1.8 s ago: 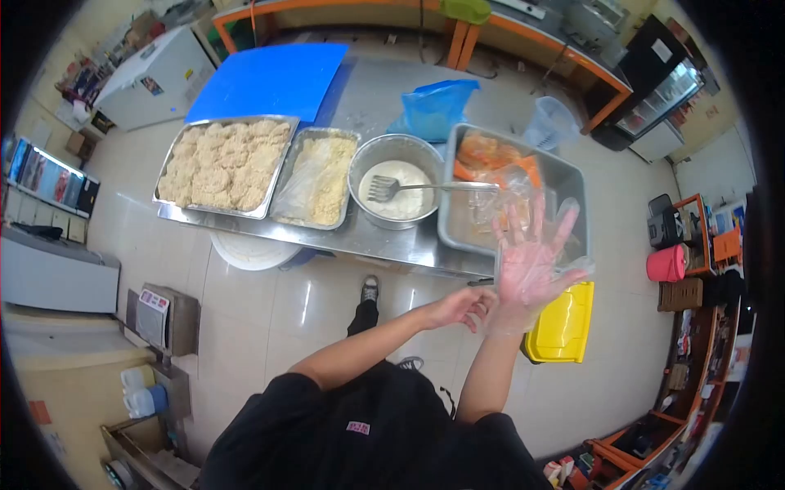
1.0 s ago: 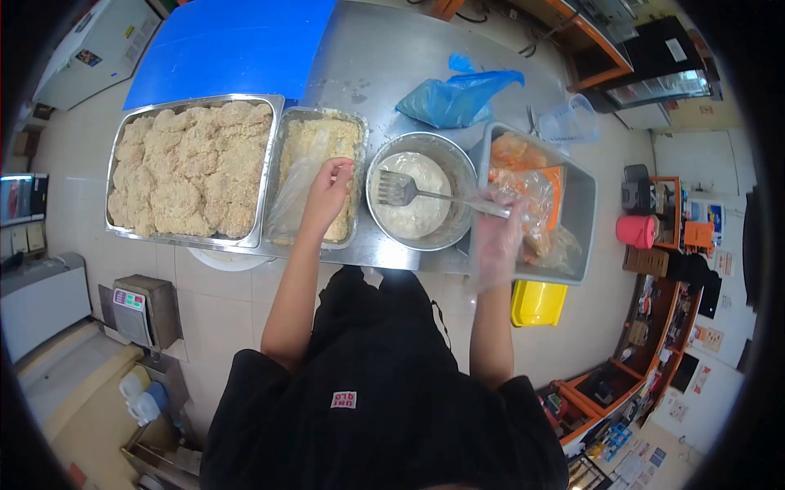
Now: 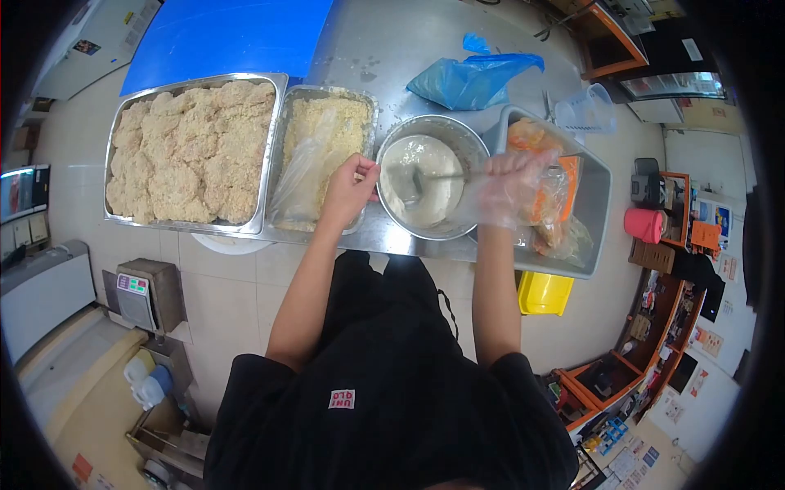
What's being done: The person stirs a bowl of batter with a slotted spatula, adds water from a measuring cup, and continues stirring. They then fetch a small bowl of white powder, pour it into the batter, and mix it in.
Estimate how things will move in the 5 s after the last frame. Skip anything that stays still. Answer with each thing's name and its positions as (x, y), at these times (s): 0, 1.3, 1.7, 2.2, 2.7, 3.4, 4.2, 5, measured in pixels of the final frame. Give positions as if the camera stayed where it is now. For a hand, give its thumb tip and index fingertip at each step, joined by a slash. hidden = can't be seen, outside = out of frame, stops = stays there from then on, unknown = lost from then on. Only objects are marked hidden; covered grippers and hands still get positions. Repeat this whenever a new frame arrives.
slotted metal spatula: (466, 176) (495, 237) (495, 233) (499, 195) (487, 197) (502, 196) (493, 188) (463, 186)
left hand: (378, 168)/(375, 169) (395, 173)/(396, 146) (391, 177)/(394, 150) (389, 174)/(393, 147) (389, 174)/(393, 149) (386, 173)/(387, 147) (383, 176)/(374, 153) (390, 192)/(377, 165)
right hand: (557, 152)/(524, 176) (558, 282)/(535, 252) (556, 274)/(543, 252) (545, 246)/(535, 217) (538, 265)/(523, 227) (554, 241)/(538, 218) (529, 219)/(521, 199) (498, 237)/(489, 206)

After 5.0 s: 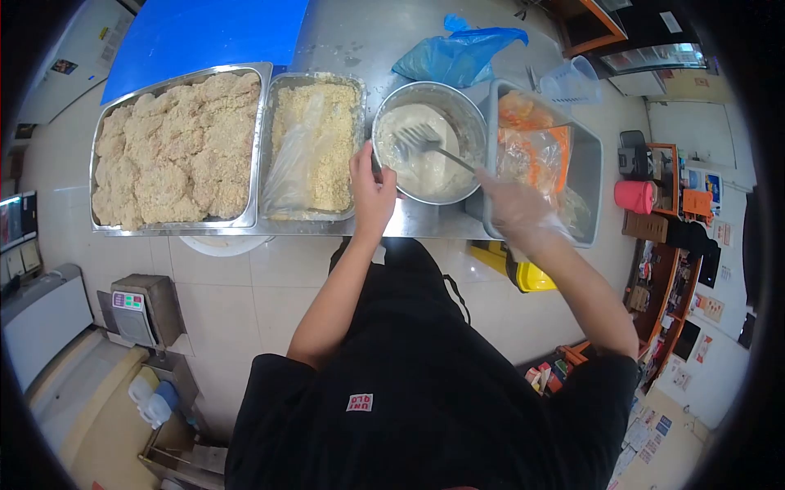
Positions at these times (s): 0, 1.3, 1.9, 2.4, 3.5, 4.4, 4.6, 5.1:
slotted metal spatula: (459, 160) (475, 135) (465, 168) (465, 168) (465, 168) (465, 168) (465, 168) (457, 171)
clear plastic measuring cup: (570, 83) (570, 83) (570, 83) (579, 73) (499, 56) (576, 94) stops
left hand: (386, 171)/(371, 145) (375, 134)/(370, 114) (363, 141)/(359, 120) (358, 141)/(352, 123) (266, 235)/(256, 213) (335, 227)/(326, 209) (373, 163)/(352, 145) (389, 151)/(379, 119)
right hand: (502, 205)/(489, 176) (523, 165)/(517, 155) (621, 121)/(615, 119) (590, 92)/(583, 93) (532, 122)/(570, 88) (600, 107)/(591, 106) (598, 108)/(594, 110) (509, 204)/(487, 177)

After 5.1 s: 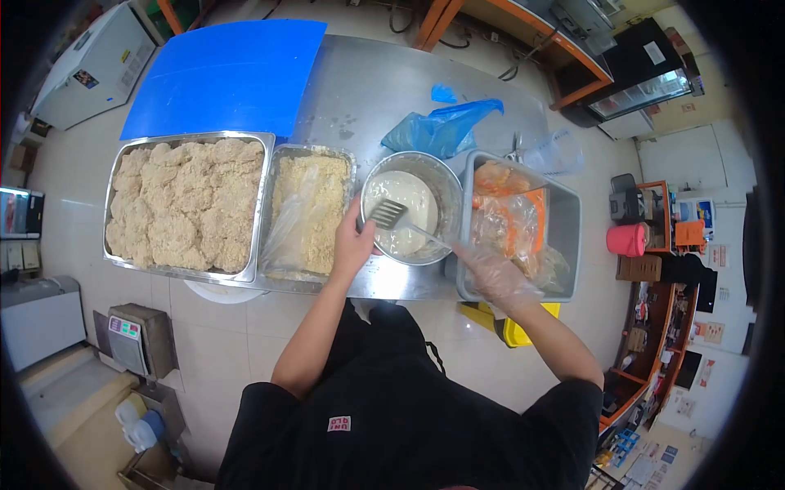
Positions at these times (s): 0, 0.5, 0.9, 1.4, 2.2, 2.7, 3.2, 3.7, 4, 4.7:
slotted metal spatula: (434, 240) (442, 215) (461, 242) (458, 246) (441, 241) (451, 214) (452, 241) (455, 243) (461, 236) (443, 238)
left hand: (371, 224)/(364, 194) (381, 218)/(380, 181) (380, 215)/(375, 180) (378, 220)/(373, 186) (373, 224)/(363, 196) (372, 224)/(363, 196) (370, 223)/(362, 197) (374, 238)/(360, 205) (376, 246)/(358, 212) (370, 236)/(357, 203)
right hand: (479, 270)/(459, 246) (483, 259)/(464, 222) (502, 278)/(487, 248) (486, 264)/(484, 263) (455, 249)/(457, 262) (470, 237)/(469, 236) (479, 243)/(480, 244) (473, 245)/(477, 247) (488, 251)/(488, 248) (473, 251)/(472, 248)

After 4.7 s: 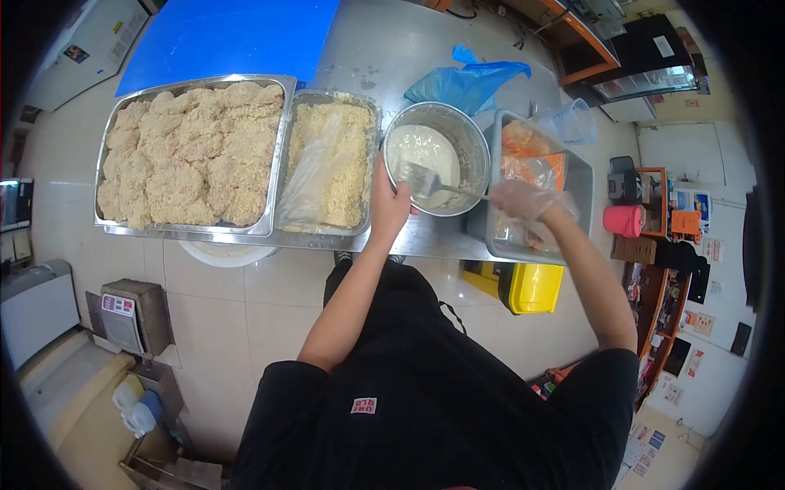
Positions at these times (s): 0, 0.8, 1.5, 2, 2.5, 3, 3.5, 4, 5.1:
round metal mixing bowl: (437, 159) (434, 159) (441, 146) stops
slotted metal spatula: (469, 194) (495, 180) (474, 172) (471, 197) (464, 149) (486, 187) (503, 180) (467, 178) (493, 180)
left hand: (402, 184)/(389, 149) (401, 184)/(384, 149) (405, 160)/(408, 115) (406, 160)/(402, 115) (411, 164)/(400, 123) (411, 162)/(400, 122) (411, 165)/(403, 124) (411, 167)/(399, 127) (410, 170)/(399, 131)
right hand: (502, 206)/(500, 204) (522, 189)/(527, 189) (522, 203)/(508, 186) (509, 226)/(495, 200) (494, 190)/(482, 164) (513, 213)/(507, 198) (518, 186)/(516, 186) (496, 188)/(481, 183) (518, 184)/(508, 183)

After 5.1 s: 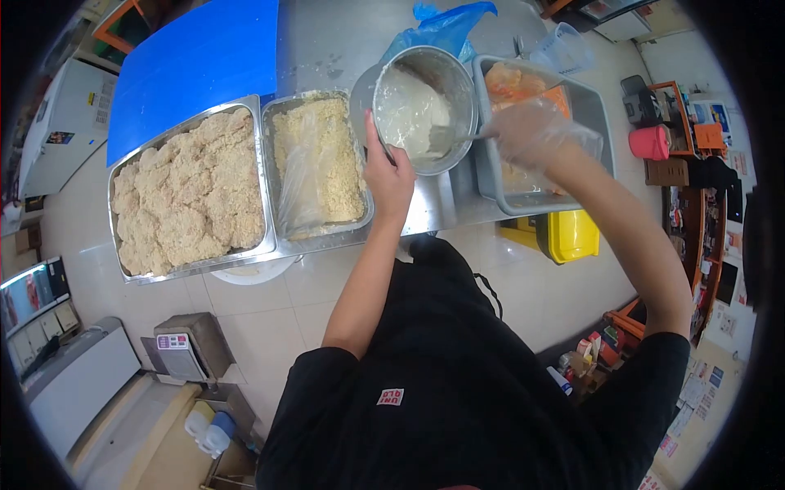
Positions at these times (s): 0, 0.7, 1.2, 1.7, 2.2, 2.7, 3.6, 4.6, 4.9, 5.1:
round metal mixing bowl: (420, 111) (418, 110) (427, 105) (435, 103) (435, 102) (430, 101) (422, 119) (425, 119) (423, 117) (417, 115)
slotted metal spatula: (481, 136) (495, 114) (511, 99) (517, 101) (517, 96) (511, 96) (475, 81) (475, 90) (474, 92) (458, 105)
left hand: (390, 150)/(365, 114) (389, 147)/(365, 113) (401, 148)/(372, 116) (411, 146)/(380, 115) (412, 143)/(381, 113) (408, 146)/(375, 116) (407, 164)/(371, 146) (402, 162)/(368, 136) (403, 160)/(367, 133) (398, 159)/(360, 134)
right hand: (509, 134)/(499, 134) (532, 121)/(520, 116) (575, 82)/(560, 91) (573, 69)/(553, 93) (566, 59)/(553, 79) (567, 67)/(550, 85) (499, 64)/(493, 90) (548, 59)/(533, 73) (543, 61)/(525, 70) (514, 54)/(501, 73)

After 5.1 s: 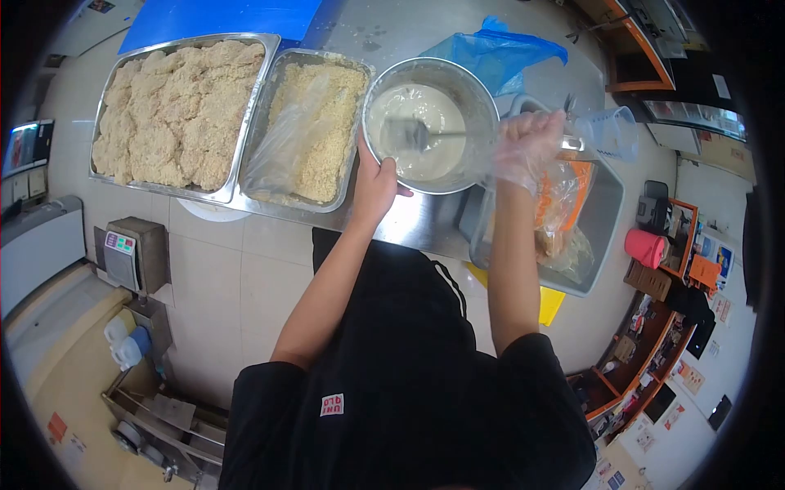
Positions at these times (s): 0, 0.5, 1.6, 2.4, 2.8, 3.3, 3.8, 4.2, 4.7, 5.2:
slotted metal spatula: (478, 136) (489, 118) (553, 137) (480, 121) (515, 121) (508, 123) (490, 149) (480, 119) (493, 97) (489, 109)
right hand: (564, 113)/(540, 126) (580, 114)/(553, 120) (688, 209)/(663, 234) (565, 107)/(541, 122) (577, 86)/(553, 118) (601, 140)/(573, 125) (577, 122)/(551, 132) (565, 113)/(540, 117) (554, 55)/(528, 85) (518, 33)/(501, 67)

